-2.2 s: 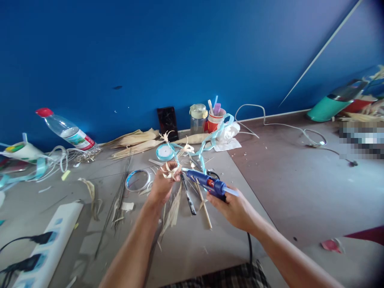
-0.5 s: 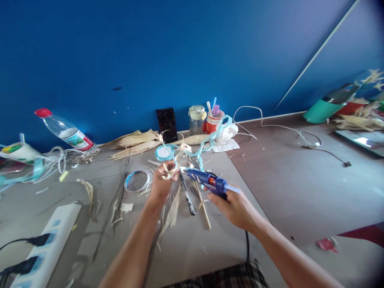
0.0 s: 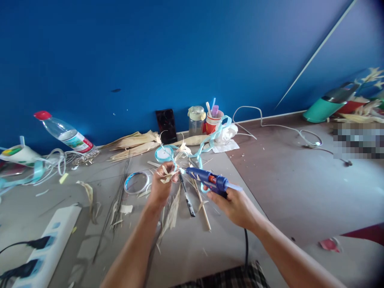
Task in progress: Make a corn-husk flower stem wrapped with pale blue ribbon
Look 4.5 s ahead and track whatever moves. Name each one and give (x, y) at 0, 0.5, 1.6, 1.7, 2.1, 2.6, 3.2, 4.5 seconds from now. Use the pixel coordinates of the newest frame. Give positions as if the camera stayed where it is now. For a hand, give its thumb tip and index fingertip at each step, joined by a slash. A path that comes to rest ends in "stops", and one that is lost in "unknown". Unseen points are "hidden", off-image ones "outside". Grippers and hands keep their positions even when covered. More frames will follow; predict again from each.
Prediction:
blue hot glue gun: (211, 181) (210, 181) (212, 182) (212, 183) (233, 175) (239, 180) stops
corn-husk flower stem: (172, 165) (172, 165) (171, 165) (171, 165) (171, 164) (170, 165) (175, 163) (184, 167)
right hand: (209, 193)/(207, 192) (209, 193)/(208, 195) (210, 194)/(210, 196) (209, 195)/(210, 198) (239, 186)/(235, 173) (248, 187)/(245, 176) (185, 173)/(184, 178) (188, 180)/(185, 187)

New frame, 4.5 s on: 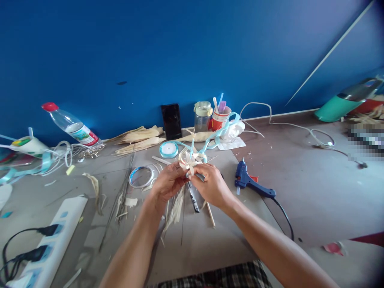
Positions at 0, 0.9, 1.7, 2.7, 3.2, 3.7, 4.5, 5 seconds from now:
corn-husk flower stem: (190, 162) (186, 163) (185, 164) (186, 162) (183, 162) (186, 159) (183, 159) (182, 157)
left hand: (189, 169)/(189, 167) (191, 171)/(187, 170) (193, 175)/(186, 172) (192, 169)/(189, 175) (192, 172)/(193, 170) (192, 169)/(191, 170) (190, 167)/(188, 169) (186, 165)/(186, 164)
right hand: (194, 176)/(191, 182) (194, 176)/(191, 182) (191, 179)/(194, 183) (192, 176)/(190, 180) (195, 174)/(193, 177) (190, 173)/(190, 175) (189, 174)/(191, 178) (197, 169)/(203, 169)

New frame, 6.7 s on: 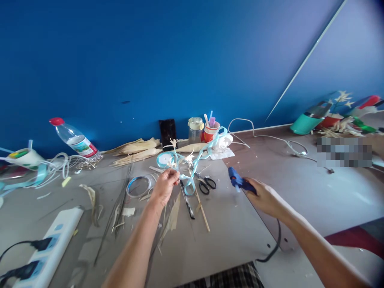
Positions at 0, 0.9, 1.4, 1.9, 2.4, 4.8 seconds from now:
blue hot glue gun: (239, 182) (202, 181) (202, 182) (201, 183) (202, 182) (220, 182)
right hand: (249, 191)/(241, 181) (202, 190)/(202, 193) (202, 191)/(205, 196) (201, 193)/(202, 197) (202, 192)/(205, 196) (224, 191)/(221, 181)

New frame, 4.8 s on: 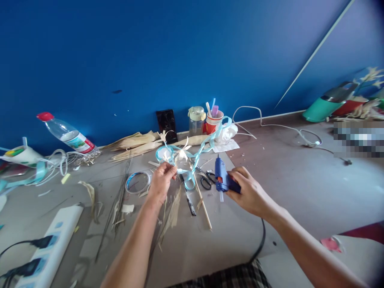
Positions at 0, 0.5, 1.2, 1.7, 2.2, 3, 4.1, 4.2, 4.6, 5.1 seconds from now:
blue hot glue gun: (223, 178) (235, 180) stops
right hand: (227, 188)/(224, 177) (239, 189)/(236, 178) (185, 175)/(188, 178) (187, 181)/(187, 184) (188, 181)/(187, 184) (186, 180)/(190, 182) (189, 180)/(187, 183) (190, 179)/(188, 182) (194, 173)/(195, 178) (193, 172)/(195, 177)

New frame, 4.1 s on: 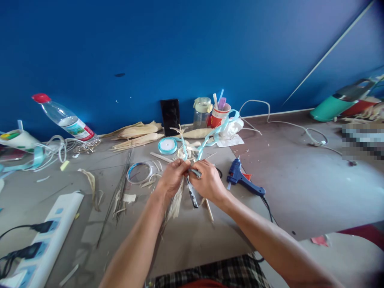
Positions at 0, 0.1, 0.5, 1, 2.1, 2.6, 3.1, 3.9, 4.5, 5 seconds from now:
right hand: (193, 173)/(191, 175) (195, 172)/(192, 174) (199, 166)/(200, 170) (198, 165)/(199, 169) (193, 168)/(195, 173) (195, 167)/(194, 171) (195, 170)/(193, 171) (190, 170)/(191, 174) (189, 167)/(189, 168) (190, 165)/(188, 169)

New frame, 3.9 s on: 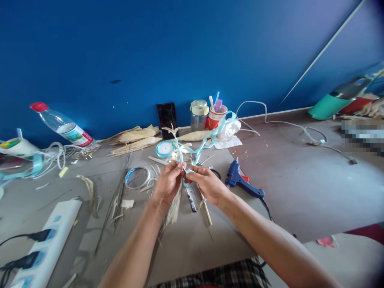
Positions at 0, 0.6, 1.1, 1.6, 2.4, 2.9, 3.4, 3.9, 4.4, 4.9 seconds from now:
corn-husk flower stem: (179, 157) (178, 155) (179, 156) (179, 157) (185, 157) (187, 154) (184, 157) (182, 158) (183, 159) (186, 158)
right hand: (186, 175)/(187, 178) (186, 171)/(186, 173) (187, 170)/(184, 173) (188, 170)/(186, 172) (188, 177)/(191, 181) (196, 175)/(196, 179) (194, 177)/(195, 182) (190, 175)/(189, 179) (186, 175)/(189, 179) (185, 173)/(189, 177)

